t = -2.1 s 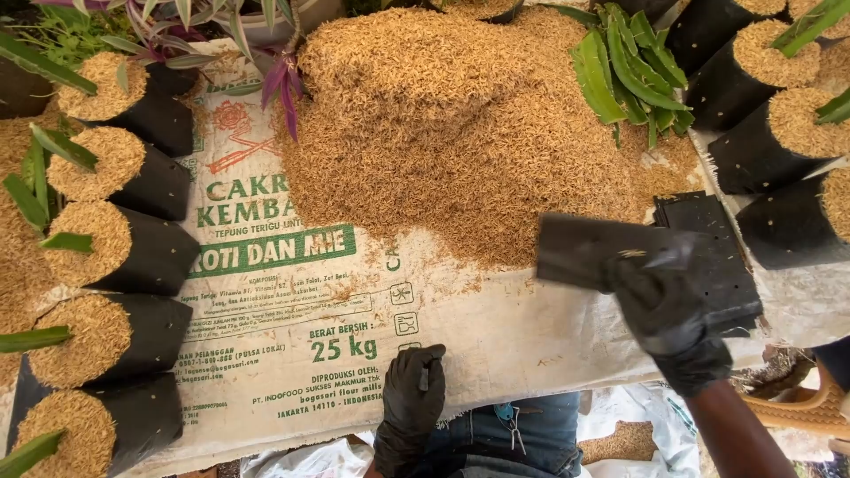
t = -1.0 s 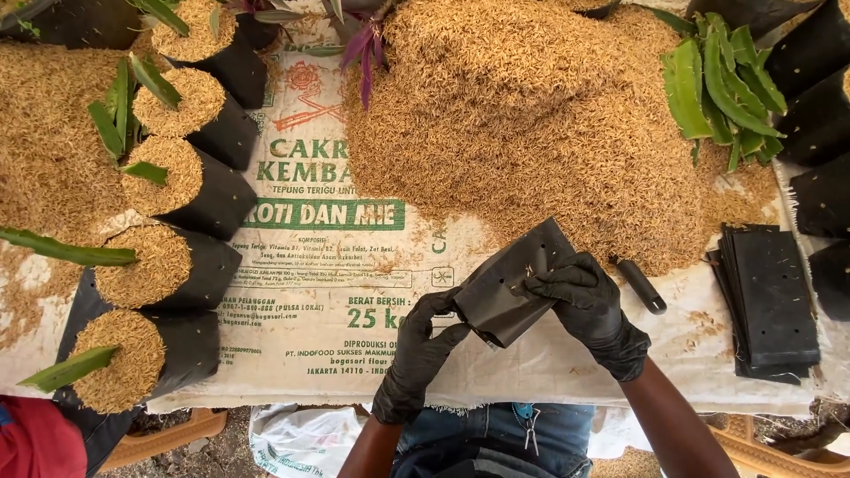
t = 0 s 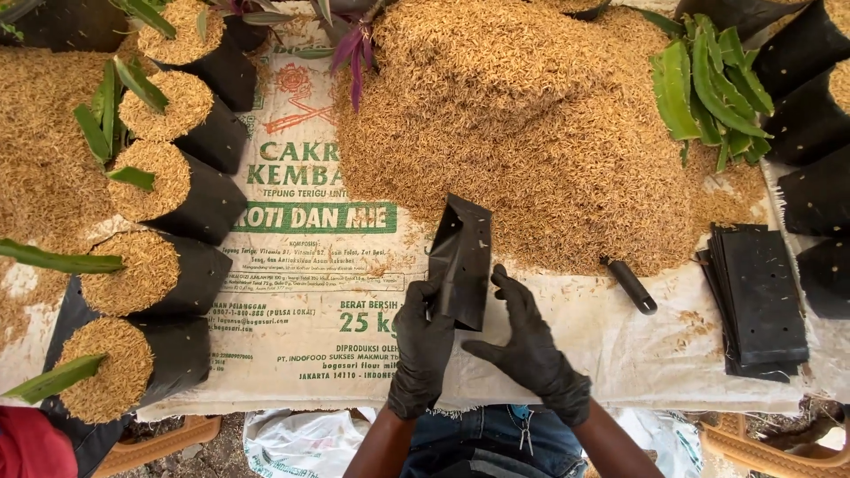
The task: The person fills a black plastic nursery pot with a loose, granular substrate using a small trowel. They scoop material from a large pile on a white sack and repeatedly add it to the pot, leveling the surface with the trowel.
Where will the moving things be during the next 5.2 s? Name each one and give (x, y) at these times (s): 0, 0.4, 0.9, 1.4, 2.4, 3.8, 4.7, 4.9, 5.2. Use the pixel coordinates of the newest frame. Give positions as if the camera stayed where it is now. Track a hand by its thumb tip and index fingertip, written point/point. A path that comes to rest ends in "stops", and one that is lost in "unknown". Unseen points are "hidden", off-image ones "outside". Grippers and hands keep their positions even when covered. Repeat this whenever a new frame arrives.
black plastic nursery bag: (462, 260) (480, 259) (493, 271) (504, 269) (528, 260) (536, 246) (530, 246) (537, 240) (536, 252)
small black trowel: (626, 280) (626, 280) (626, 280) (626, 280) hidden (646, 271) (610, 256) (583, 246) (585, 246)
left hand: (451, 304)/(439, 286) (477, 311)/(461, 283) (445, 285)/(428, 276) (503, 356)/(499, 317) (505, 276)/(495, 266) (512, 277)/(509, 213) (519, 264)/(515, 256) (530, 270)/(532, 204) (481, 270)/(495, 259)
right hand: (465, 346)/(498, 275) (502, 293)/(511, 285) (541, 270)/(556, 267) (552, 256)/(549, 249) (529, 297)/(531, 269) (653, 286)/(664, 272) (625, 271)/(648, 264) (597, 263)/(623, 265) (619, 261)/(623, 223)

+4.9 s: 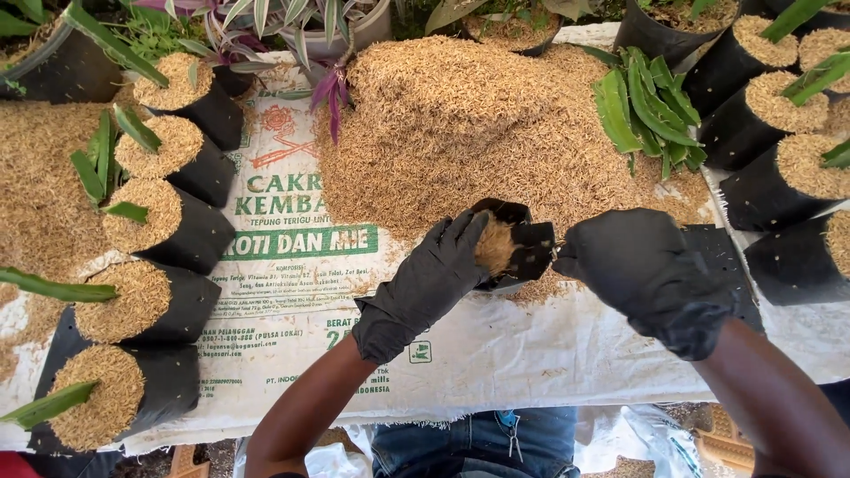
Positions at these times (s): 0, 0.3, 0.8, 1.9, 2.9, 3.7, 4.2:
black plastic nursery bag: (502, 246) (505, 259) stops
small black trowel: (547, 251) (551, 251) (547, 256) (577, 277) (607, 251) (565, 271) (578, 230)
left hand: (499, 273)/(495, 213) (457, 279)/(468, 267) (484, 286)/(464, 269) (471, 269)/(466, 228) (476, 277)/(468, 245) (481, 277)/(470, 234) (471, 278)/(483, 264)
right hand: (560, 264)/(582, 264) (580, 262)/(579, 227) (572, 277)/(571, 247) (593, 288)/(600, 299) (619, 270)/(621, 244) (578, 291)/(583, 271) (607, 262)/(594, 231)

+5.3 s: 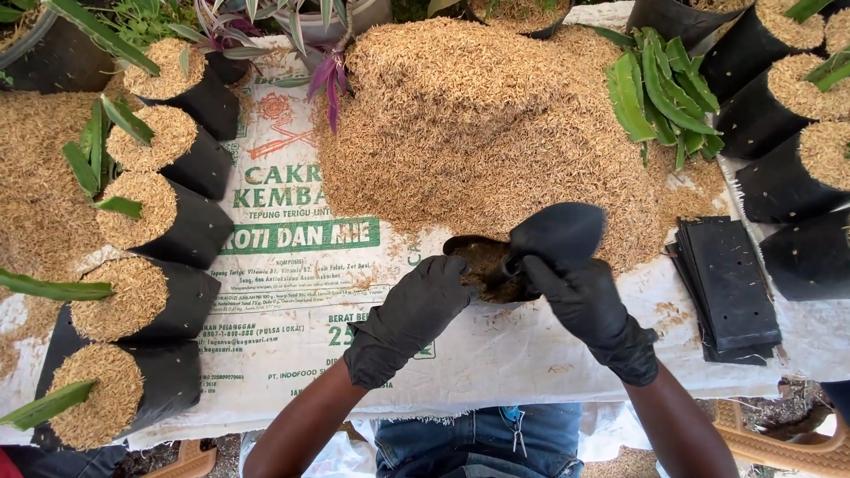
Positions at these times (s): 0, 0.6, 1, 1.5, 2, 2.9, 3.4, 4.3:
small black trowel: (542, 246) (546, 253) (562, 249) (535, 263) (538, 257) (516, 255) (534, 249) (540, 255)
left hand: (476, 292)/(461, 264) (477, 288)/(454, 260) (518, 319)/(505, 295) (527, 321)/(513, 308) (462, 306)/(452, 293) (464, 297)/(461, 293) (458, 285)/(453, 282) (534, 324)/(520, 305)
right hand: (530, 266)/(531, 258) (527, 267)/(535, 274) (545, 261)/(546, 272) (531, 283)/(544, 287) (533, 280)/(535, 282) (500, 275)/(508, 263) (516, 259)/(526, 249) (531, 273)/(540, 271)

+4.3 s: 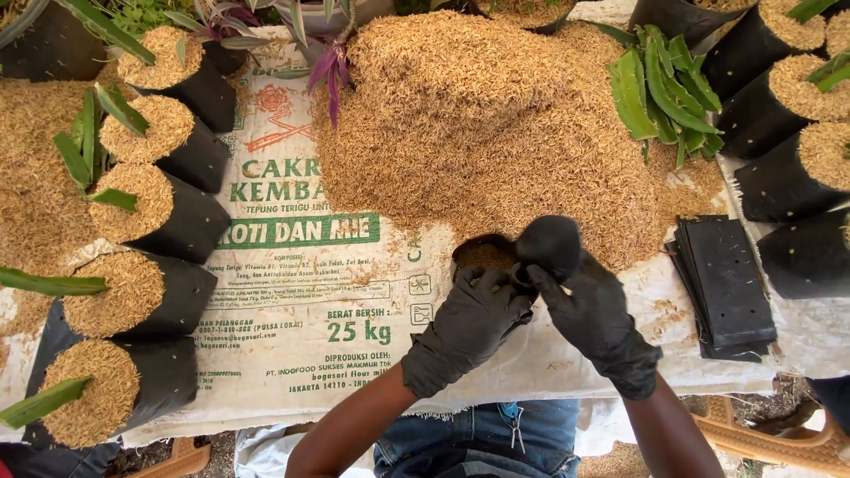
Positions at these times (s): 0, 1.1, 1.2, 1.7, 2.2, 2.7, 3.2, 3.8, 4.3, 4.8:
black plastic nursery bag: (486, 263) (491, 278) stops
left hand: (535, 321)/(522, 302) (459, 286)/(462, 281) (464, 288)/(464, 283) (468, 289)/(470, 280) (472, 296)/(473, 281) (466, 287)/(464, 274) (474, 285)/(461, 263) (475, 288)/(463, 272) (459, 285)/(464, 276) (464, 286)/(457, 273)
right hand: (533, 270)/(542, 267) (515, 277)/(520, 273) (525, 280)/(527, 276) (537, 274)/(551, 277) (522, 252)/(533, 238) (535, 274)/(551, 283) (531, 276)/(534, 274) (508, 279)/(520, 267) (544, 288)/(534, 279) (543, 271)/(532, 266)

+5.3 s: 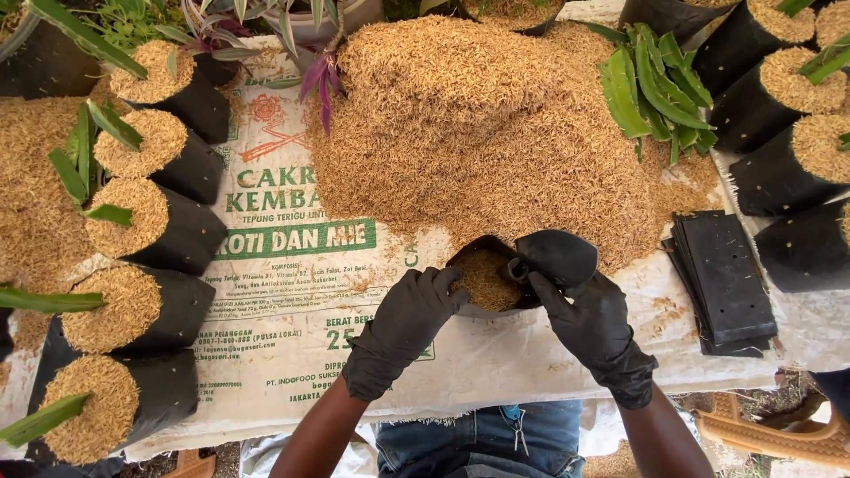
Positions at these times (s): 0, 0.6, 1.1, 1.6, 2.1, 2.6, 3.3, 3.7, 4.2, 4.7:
small black trowel: (547, 260) (620, 245) (626, 280) (645, 285) (666, 316) (635, 275) (619, 256) (616, 268) (576, 280) (561, 285)
left hand: (465, 291)/(460, 273) (481, 334)/(483, 303) (524, 345)/(509, 314) (506, 333)/(519, 323) (497, 332)/(497, 307) (481, 323)/(483, 299) (446, 307)/(464, 302) (435, 311)/(463, 308) (445, 305)/(457, 312) (465, 304)/(464, 298)
right hand: (539, 281)/(549, 279) (615, 257)/(605, 269) (639, 287)/(626, 281) (655, 312)/(633, 283) (667, 349)/(680, 325) (642, 294)/(649, 281) (632, 275)/(643, 255) (641, 288)/(629, 277) (604, 306)/(597, 273) (592, 309)/(590, 277)

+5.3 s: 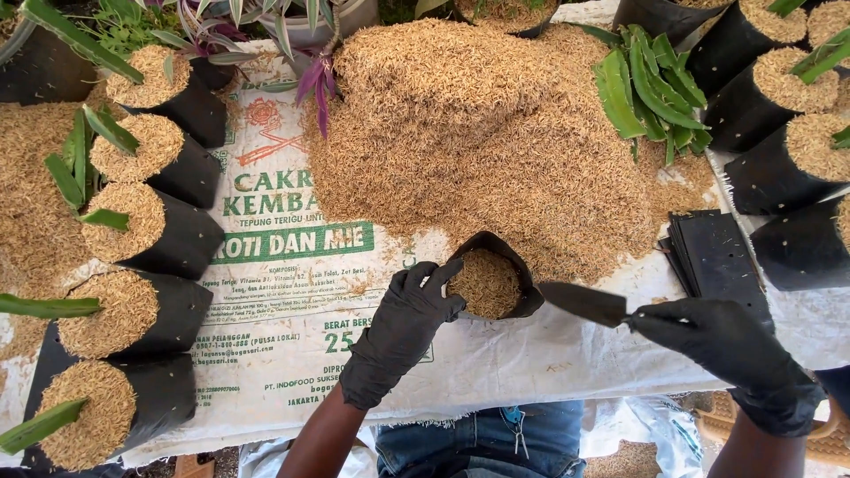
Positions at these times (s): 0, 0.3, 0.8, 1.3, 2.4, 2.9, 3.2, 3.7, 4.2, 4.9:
small black trowel: (608, 311) (578, 272) (574, 260) (563, 284) (568, 259) (607, 242) (544, 272) (534, 267) (573, 263) (557, 277)
left hand: (444, 310)/(458, 302) (437, 304)/(458, 301) (455, 310)/(455, 299) (436, 303)/(458, 305) (440, 300)/(460, 299) (463, 304)/(457, 299) (457, 304)/(454, 305) (462, 308)/(462, 298) (497, 347)/(485, 306) (524, 327)/(516, 319)
right hand: (637, 327)/(636, 321) (594, 284)/(594, 275) (588, 282)/(603, 265) (595, 313)/(577, 296) (594, 294)/(580, 277) (563, 285)/(565, 255) (517, 287)/(516, 266) (498, 273)/(510, 246) (536, 274)/(547, 258) (547, 300)/(536, 289)

